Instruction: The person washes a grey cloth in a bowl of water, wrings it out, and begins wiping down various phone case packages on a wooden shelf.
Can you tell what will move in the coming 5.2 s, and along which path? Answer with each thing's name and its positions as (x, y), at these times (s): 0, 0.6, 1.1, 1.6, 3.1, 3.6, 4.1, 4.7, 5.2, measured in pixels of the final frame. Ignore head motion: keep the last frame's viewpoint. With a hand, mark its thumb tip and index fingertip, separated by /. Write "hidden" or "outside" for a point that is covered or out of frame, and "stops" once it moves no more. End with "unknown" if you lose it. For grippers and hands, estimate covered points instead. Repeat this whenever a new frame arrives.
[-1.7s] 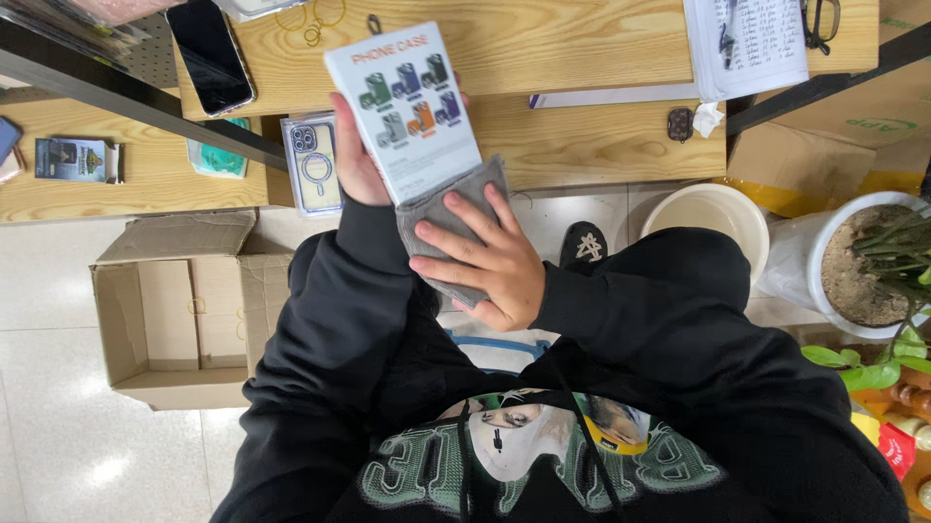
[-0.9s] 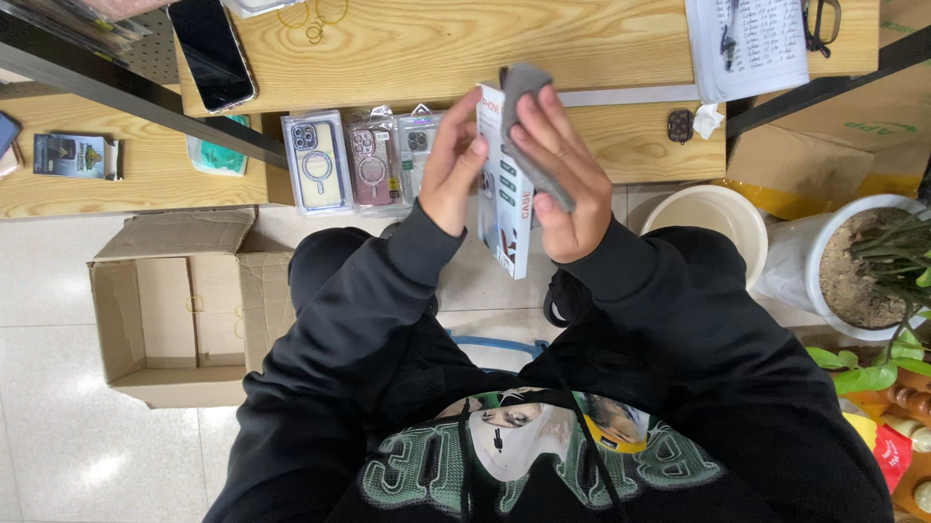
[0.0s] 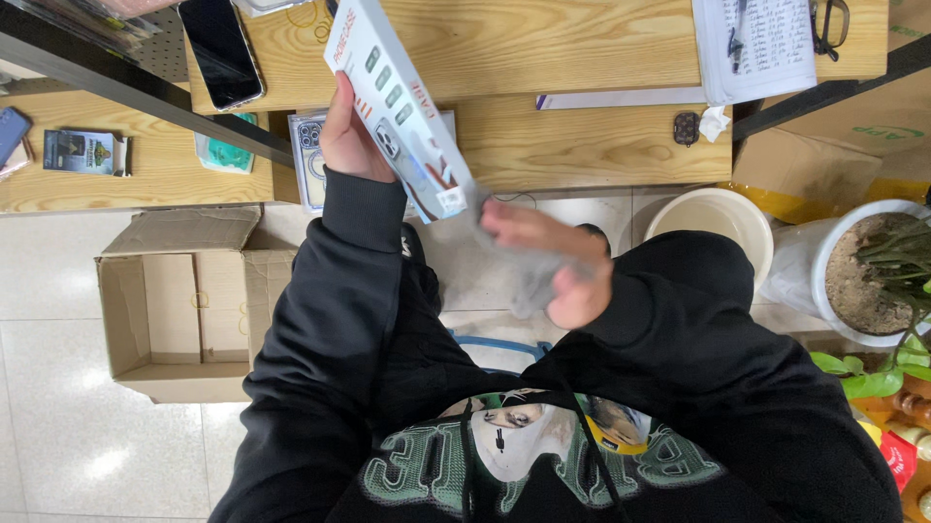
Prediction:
white and blue phone case box: (397, 110) (495, 179) (401, 114) (467, 152) (446, 148) (483, 183) (436, 146) (453, 157) (496, 224)
grey cloth: (527, 261) (546, 156) (511, 231) (586, 150) (554, 184) (495, 163) (460, 224) (568, 148) (512, 154)
left hand: (343, 86)/(370, 60) (450, 127)/(468, 106) (330, 86)/(374, 56) (458, 145)/(454, 76) (437, 111)/(409, 71) (468, 138)/(468, 99) (401, 100)/(440, 82) (402, 120)/(455, 87) (468, 163)/(504, 133)
right hand: (563, 277)/(503, 238) (563, 209)/(529, 149) (542, 245)/(498, 209) (635, 144)/(583, 104) (604, 159)/(559, 153) (497, 215)/(476, 164) (474, 296)/(437, 238) (599, 148)/(564, 119) (472, 236)/(472, 157)

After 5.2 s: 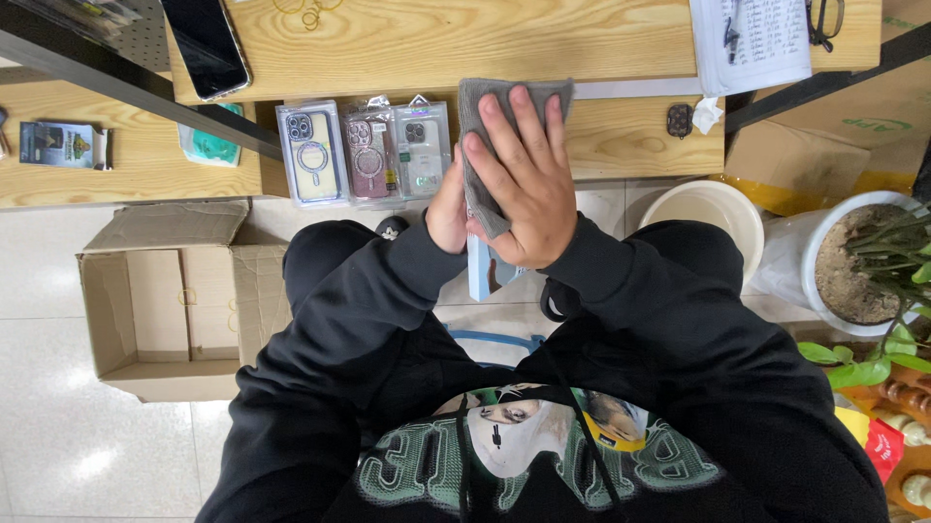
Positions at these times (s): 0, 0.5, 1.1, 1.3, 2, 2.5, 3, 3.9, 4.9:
white and blue phone case box: (492, 218) (449, 150) (460, 143) (489, 197) (456, 140) (373, 104) (431, 124) (403, 109) (409, 127)
grey cloth: (509, 145) (466, 222) (544, 132) (518, 111) (470, 187) (459, 215) (479, 224) (531, 167) (559, 145)
left hand: (463, 155)/(499, 124) (368, 109)/(462, 81) (405, 137)/(461, 91) (457, 171)/(507, 138) (375, 110)/(471, 85) (269, 89)/(355, 33) (332, 107)/(415, 78) (310, 94)/(361, 47) (353, 176)/(362, 74)
right hand: (469, 230)/(469, 148) (460, 312)/(415, 248) (572, 162)/(542, 108) (509, 189)/(504, 107) (451, 275)/(418, 220) (487, 258)/(441, 221) (512, 290)/(480, 210) (560, 183)/(536, 168) (604, 124)/(515, 77)

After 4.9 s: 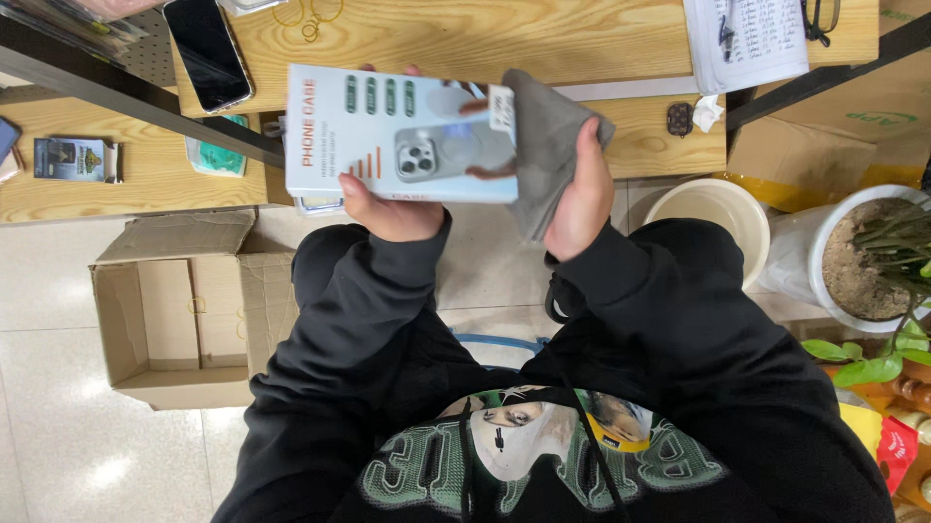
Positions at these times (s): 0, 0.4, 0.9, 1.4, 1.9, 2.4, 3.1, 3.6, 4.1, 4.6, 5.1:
white and blue phone case box: (403, 135) (407, 147) (473, 168) (519, 171) (521, 182) (485, 150) (450, 124) (458, 137) (472, 142) (480, 133) (513, 185)
grey cloth: (550, 148) (534, 190) (554, 132) (559, 147) (563, 144) (556, 168) (567, 170) (534, 181) (536, 194) (560, 174) (565, 150)
left hand: (349, 184)/(356, 84) (391, 218)/(291, 128) (475, 266)/(411, 111) (540, 226)/(517, 121) (540, 230)/(523, 138) (517, 198)/(491, 106) (506, 165)/(451, 75) (506, 182)/(467, 91) (513, 197)/(474, 95) (501, 193)/(463, 87) (522, 240)/(525, 134)
right hand: (592, 127)/(505, 83) (575, 168)/(532, 136) (599, 125)/(542, 100) (602, 183)/(555, 111) (598, 178)/(548, 110) (587, 182)/(541, 129) (617, 150)/(554, 134) (549, 211)/(513, 156) (555, 223)/(515, 174) (622, 151)/(619, 134) (591, 171)/(553, 120)

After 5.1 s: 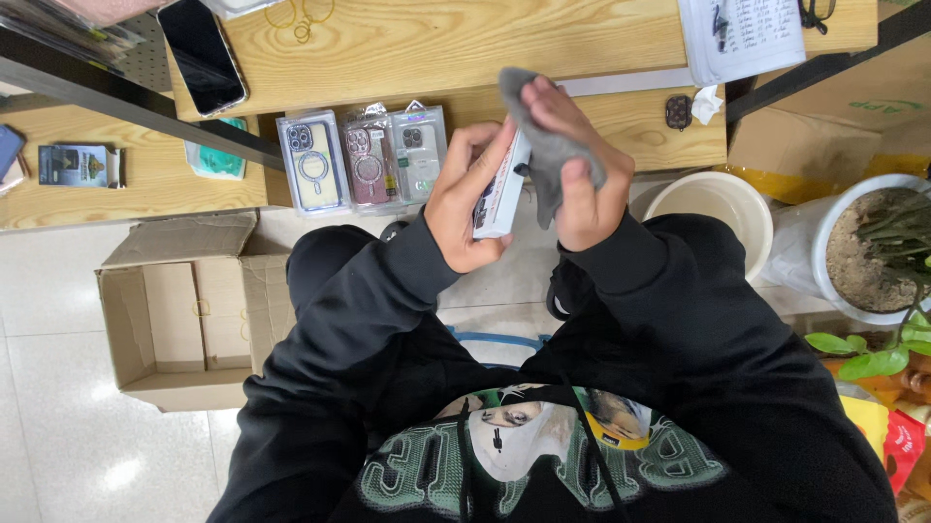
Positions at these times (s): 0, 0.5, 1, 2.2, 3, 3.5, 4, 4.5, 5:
white and blue phone case box: (500, 182) (488, 210) (464, 157) (515, 219) (374, 127) (484, 132) (471, 138) (450, 115) (513, 169)
grey cloth: (550, 145) (506, 142) (472, 182) (528, 161) (464, 233) (570, 148) (538, 169) (548, 205) (578, 168)
left hand: (511, 236)/(511, 131) (470, 178)/(511, 149) (393, 122)/(474, 84) (506, 183)/(520, 125) (281, 109)/(350, 64) (514, 199)/(468, 87) (525, 186)/(485, 101) (506, 164)/(441, 74) (539, 234)/(519, 165)
right hand: (575, 165)/(538, 115) (496, 233)/(479, 145) (451, 259)/(417, 208) (537, 214)/(519, 145) (501, 238)/(461, 207) (619, 144)/(576, 115) (553, 214)/(519, 155) (577, 216)/(533, 174) (612, 177)/(558, 135)

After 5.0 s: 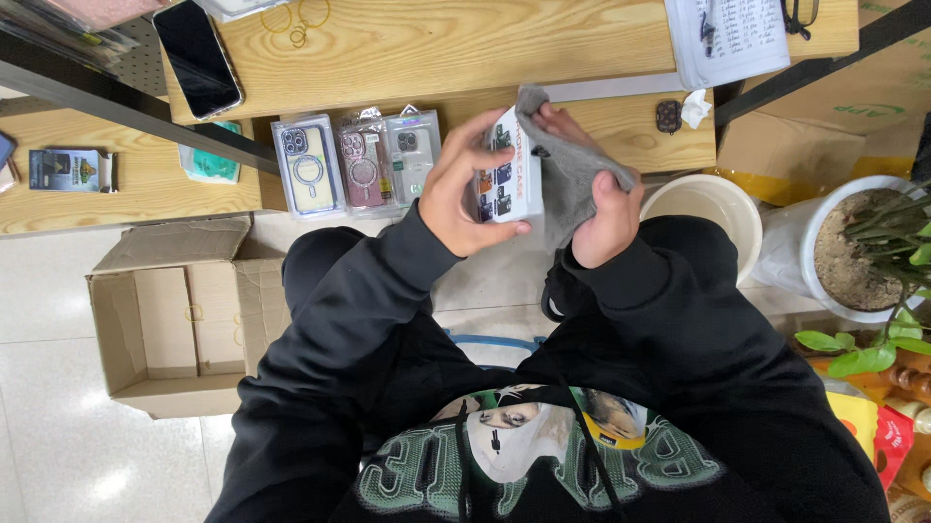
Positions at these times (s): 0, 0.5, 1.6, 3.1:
white and blue phone case box: (506, 169) (514, 182) (427, 87) (448, 44)
grey cloth: (570, 167) (567, 154) (534, 179) (573, 168)
left hand: (533, 233)/(513, 165) (513, 255)/(516, 181) (373, 41)/(404, 32) (265, 325)/(220, 331)
right hand: (604, 176)/(550, 135) (599, 167)/(559, 117) (556, 153)/(537, 171) (601, 126)/(608, 140)

